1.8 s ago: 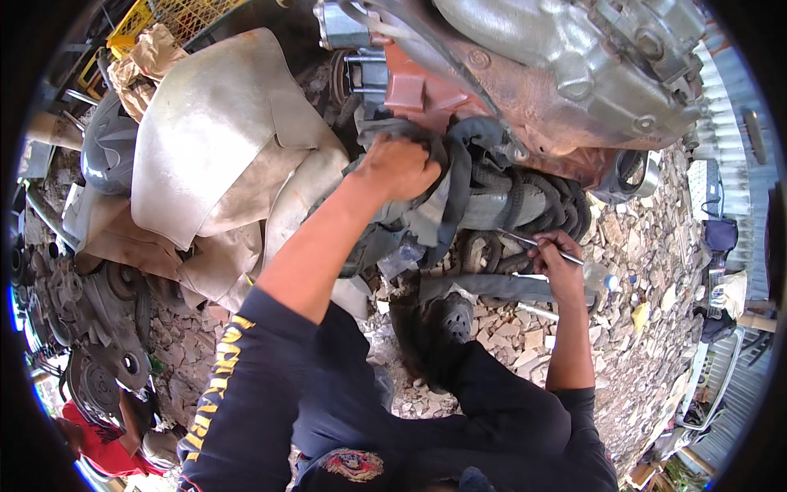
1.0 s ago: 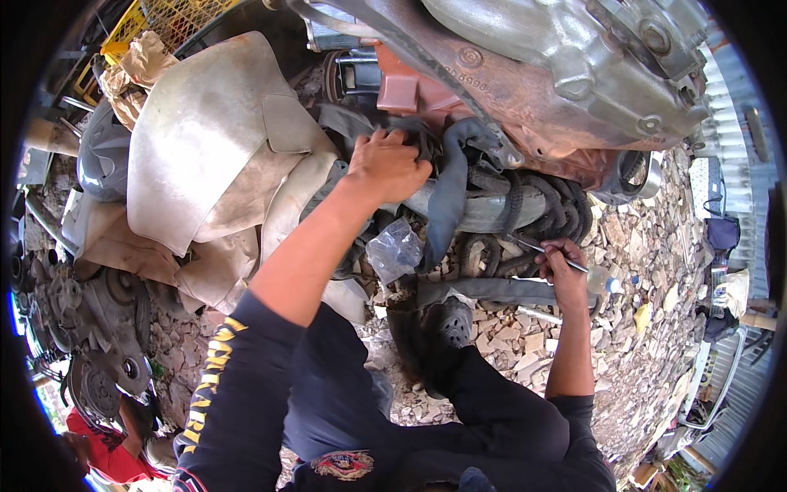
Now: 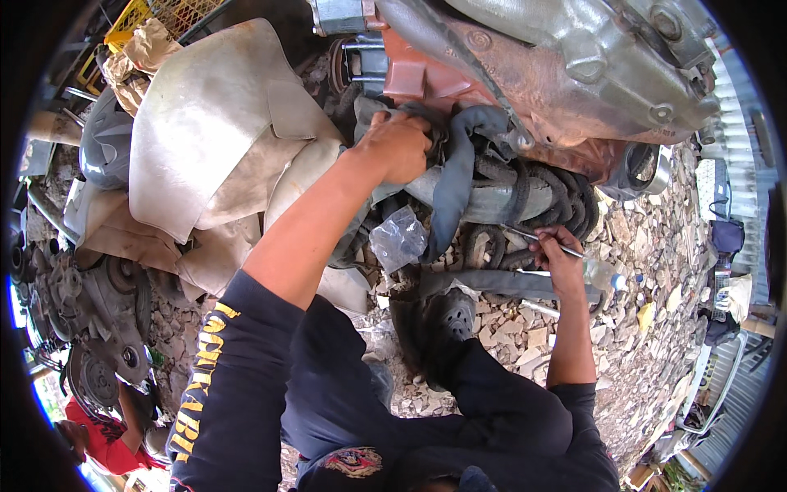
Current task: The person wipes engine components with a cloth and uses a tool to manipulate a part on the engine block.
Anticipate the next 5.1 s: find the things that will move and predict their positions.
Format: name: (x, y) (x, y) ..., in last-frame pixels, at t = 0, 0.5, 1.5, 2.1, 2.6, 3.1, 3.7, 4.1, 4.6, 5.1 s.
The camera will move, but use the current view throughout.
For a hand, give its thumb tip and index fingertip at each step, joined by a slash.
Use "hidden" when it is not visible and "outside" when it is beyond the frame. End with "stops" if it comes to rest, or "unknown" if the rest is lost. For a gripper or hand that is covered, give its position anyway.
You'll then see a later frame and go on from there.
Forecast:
dark gray cloth rag: (379, 191) (379, 191) (364, 205) (379, 185) (369, 191) (372, 193) (404, 158) (405, 142) (400, 145) (408, 133)
left hand: (414, 158)/(419, 151) (421, 142)/(412, 135) (403, 167)/(404, 153) (386, 135)/(383, 125) (396, 135)/(378, 127) (381, 157)/(366, 147) (403, 176)/(394, 153) (411, 193)/(413, 163) (389, 196)/(401, 174) (405, 175)/(406, 151)

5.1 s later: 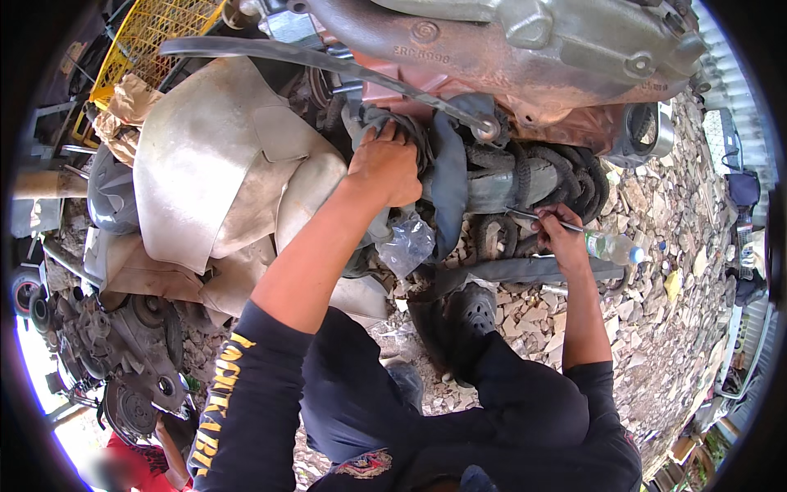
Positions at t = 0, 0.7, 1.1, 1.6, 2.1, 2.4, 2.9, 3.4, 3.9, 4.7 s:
dark gray cloth rag: (396, 135) (379, 146) (354, 177) (353, 178) (377, 166) (359, 202) (330, 221) (317, 239) (321, 231) (333, 224)
thin gray brush-like tool: (547, 220) (541, 219) (535, 214) (534, 213) (534, 208) (544, 201) (437, 133) (421, 93) (416, 101) (407, 94)
left hand: (399, 178)/(398, 153) (397, 189)/(396, 161) (407, 182)/(403, 153) (407, 180)/(402, 137) (386, 219)/(397, 203) (320, 255)/(328, 244) (345, 239)/(347, 230) (355, 252)/(360, 241) (349, 250)/(355, 237) (351, 251)/(354, 235)
right hand: (542, 210)/(535, 212) (537, 210)/(530, 213) (532, 208)/(525, 210) (530, 206)/(523, 208) (527, 202)/(522, 203) (534, 204)/(532, 195) (421, 136)/(426, 126) (405, 99)/(430, 109) (403, 106)/(416, 104) (385, 106)/(391, 107)

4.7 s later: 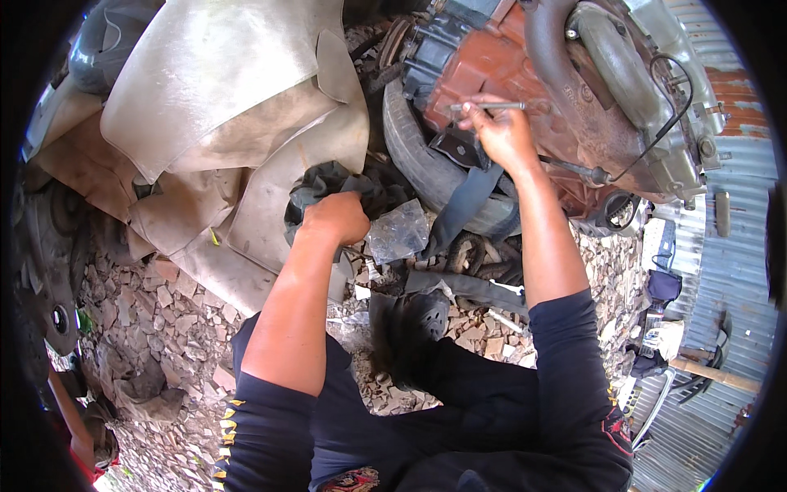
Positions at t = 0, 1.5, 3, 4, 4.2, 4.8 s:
thin gray brush-like tool: (489, 106) (468, 121) (498, 124) (497, 116) stops
right hand: (467, 104)/(465, 107) (458, 117)/(461, 119) (484, 124)/(484, 117) (487, 117)/(492, 119) (482, 116)/(489, 118) (489, 122)/(493, 125)

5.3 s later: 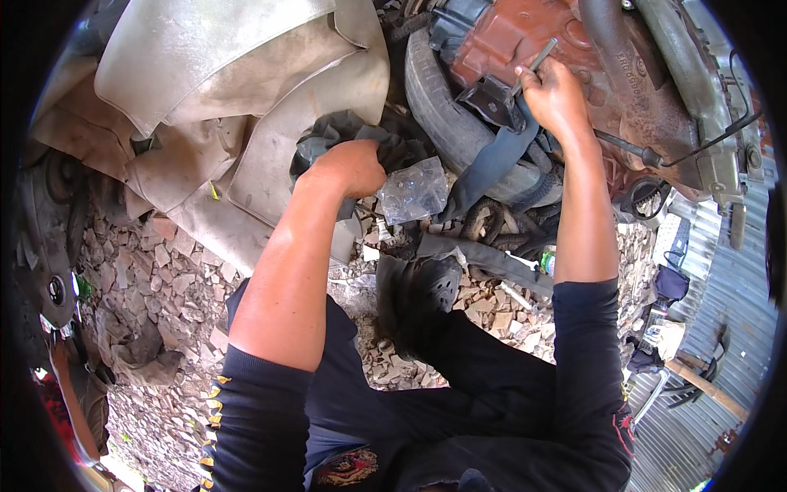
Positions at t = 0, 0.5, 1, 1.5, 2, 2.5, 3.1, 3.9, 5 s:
thin gray brush-like tool: (535, 63) (537, 62) (531, 61) (541, 56) (539, 64) (530, 51) (524, 54) (544, 42) (517, 61)
right hand: (523, 67)/(528, 69) (519, 66)/(521, 65) (519, 65)/(520, 65) (520, 61)/(518, 60) (522, 65)/(523, 67) (508, 53)/(509, 49) (507, 53)/(516, 54) (509, 37)/(508, 38) (502, 56)/(506, 64)

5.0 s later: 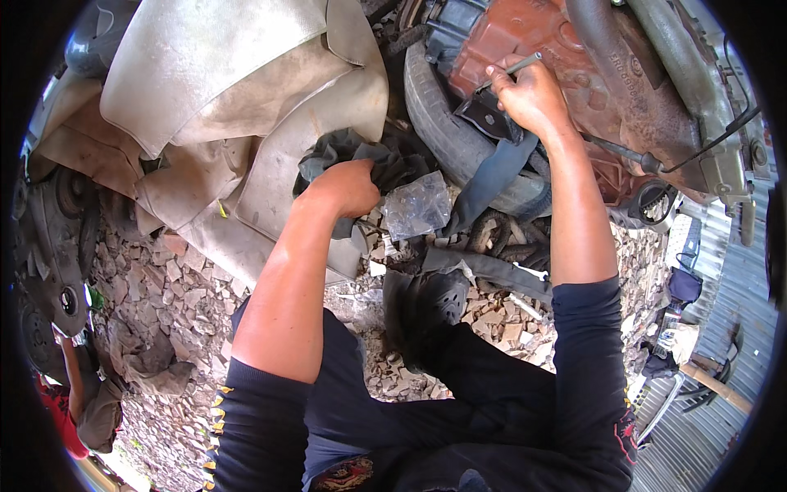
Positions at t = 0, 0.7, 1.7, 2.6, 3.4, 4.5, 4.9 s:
dark gray cloth rag: (352, 154) (352, 154) (354, 154) (348, 153) (342, 156) stops
thin gray brush-like tool: (510, 70) (521, 67) (520, 64) (535, 77) (534, 80) (546, 82) (545, 99)
left hand: (366, 192)/(365, 177) (367, 189)/(367, 175) (368, 191)/(366, 176) (364, 191)/(365, 176) (366, 194)/(368, 180) (398, 186)/(399, 178) (391, 191)/(397, 176)
right hand: (495, 66)/(500, 73) (491, 69)/(496, 74) (502, 68)/(510, 76) (512, 77)/(523, 90) (515, 90)/(517, 90) (525, 75)/(527, 87) (528, 95)/(535, 95)

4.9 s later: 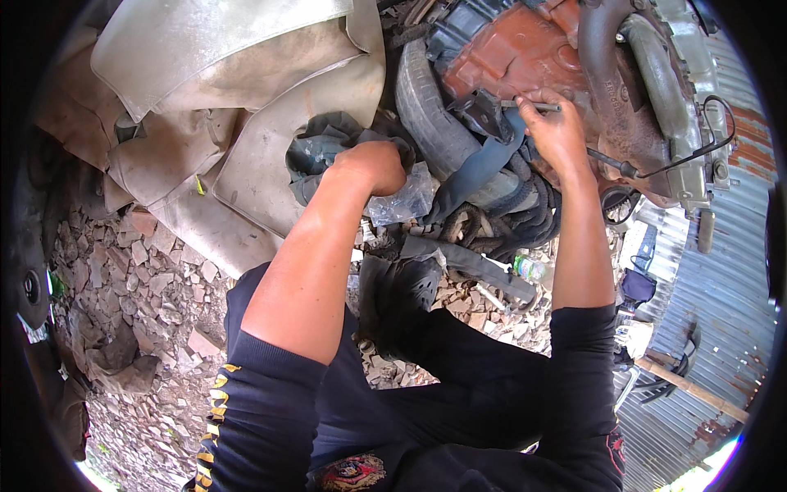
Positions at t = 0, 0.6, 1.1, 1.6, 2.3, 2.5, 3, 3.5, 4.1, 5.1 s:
thin gray brush-like tool: (535, 106) (532, 97) (527, 109) (535, 99) (541, 101) (546, 105) (524, 107) (523, 105) (525, 110) (515, 109)
left hand: (381, 176)/(385, 163) (373, 173)/(370, 163) (375, 173)/(375, 158) (372, 171)/(369, 162) (368, 170)/(370, 160) (366, 171)/(367, 160) (369, 171)/(368, 163) (363, 171)/(364, 164) (367, 172)/(366, 165) (373, 172)/(370, 165)
right hand: (521, 100)/(525, 101) (514, 100)/(514, 102) (512, 103)/(513, 102) (511, 103)/(510, 105) (512, 102)/(515, 108) (517, 111)/(516, 116) (508, 103)/(508, 101) stops

